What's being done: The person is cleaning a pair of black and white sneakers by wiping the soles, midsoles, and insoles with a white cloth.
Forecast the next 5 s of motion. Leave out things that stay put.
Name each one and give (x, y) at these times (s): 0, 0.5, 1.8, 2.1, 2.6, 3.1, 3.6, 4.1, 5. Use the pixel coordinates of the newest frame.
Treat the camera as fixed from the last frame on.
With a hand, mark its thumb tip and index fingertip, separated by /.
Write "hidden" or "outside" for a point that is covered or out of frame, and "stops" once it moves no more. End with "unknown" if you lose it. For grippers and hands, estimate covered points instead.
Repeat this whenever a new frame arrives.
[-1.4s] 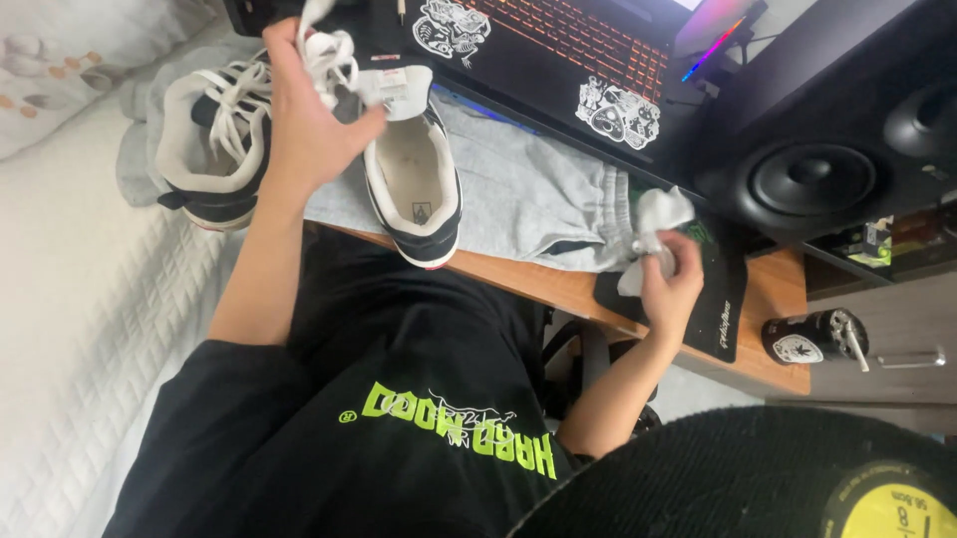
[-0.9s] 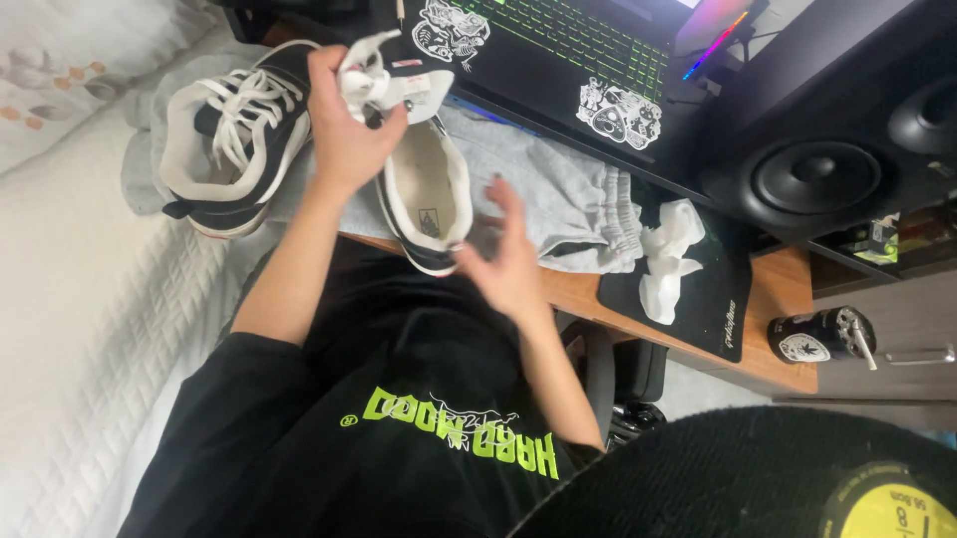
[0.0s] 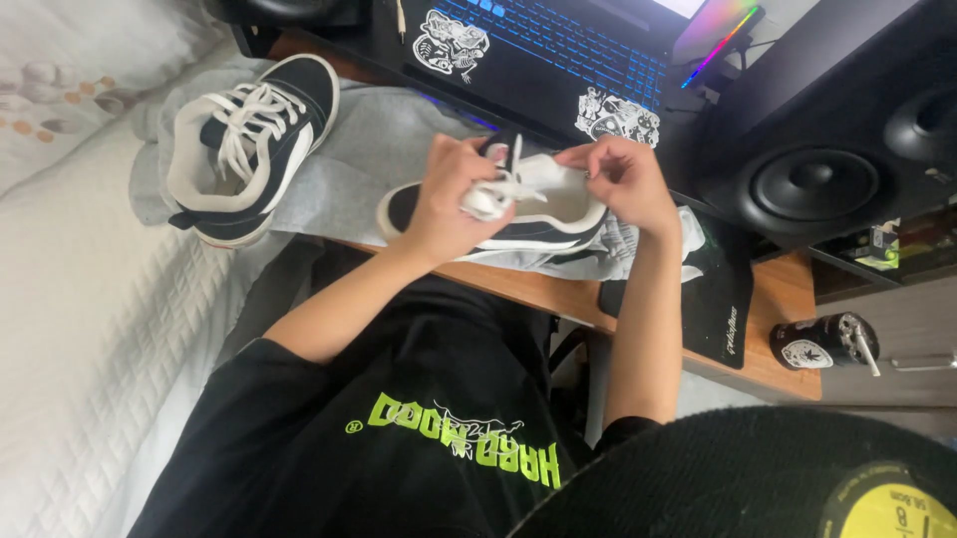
unlaced black and white sneaker: (496, 214) (502, 210) (488, 224) (484, 226) (478, 215) stops
loose white shoelace: (496, 190) (479, 146) (453, 186) (449, 189) (429, 191) (440, 188) (469, 218) (510, 227) (496, 190)
left hand: (514, 192)/(493, 178) (507, 247)/(479, 132) (495, 233)/(489, 186) (492, 220)/(484, 179) (465, 224)/(442, 186) (463, 200)/(450, 174) (501, 249)/(496, 188) (368, 130)/(388, 153) (315, 120)/(337, 116)
right hand: (589, 180)/(592, 181) (498, 251)/(511, 225) (502, 254)/(532, 237) (512, 240)/(534, 229) (513, 221)/(518, 202) (501, 204)/(517, 157) (461, 279)/(479, 246) (627, 221)/(607, 224) (552, 273)/(554, 248)

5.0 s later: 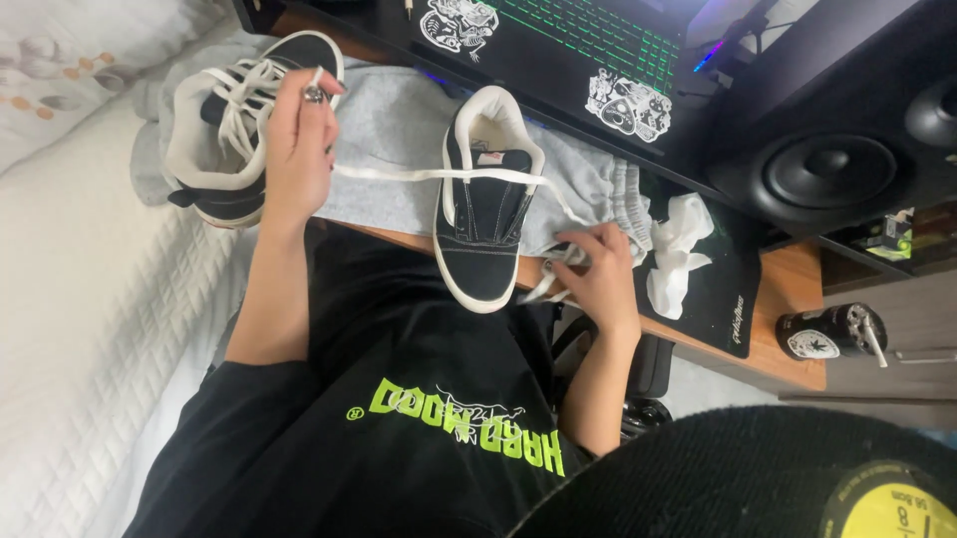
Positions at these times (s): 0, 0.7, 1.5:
loose white shoelace: (501, 176) (499, 245) (535, 251)
left hand: (316, 102)/(339, 98) (283, 116)/(301, 117) (447, 225)/(432, 247)
right hand: (556, 262)/(559, 237) (647, 216)/(651, 209) (577, 240)/(582, 195)

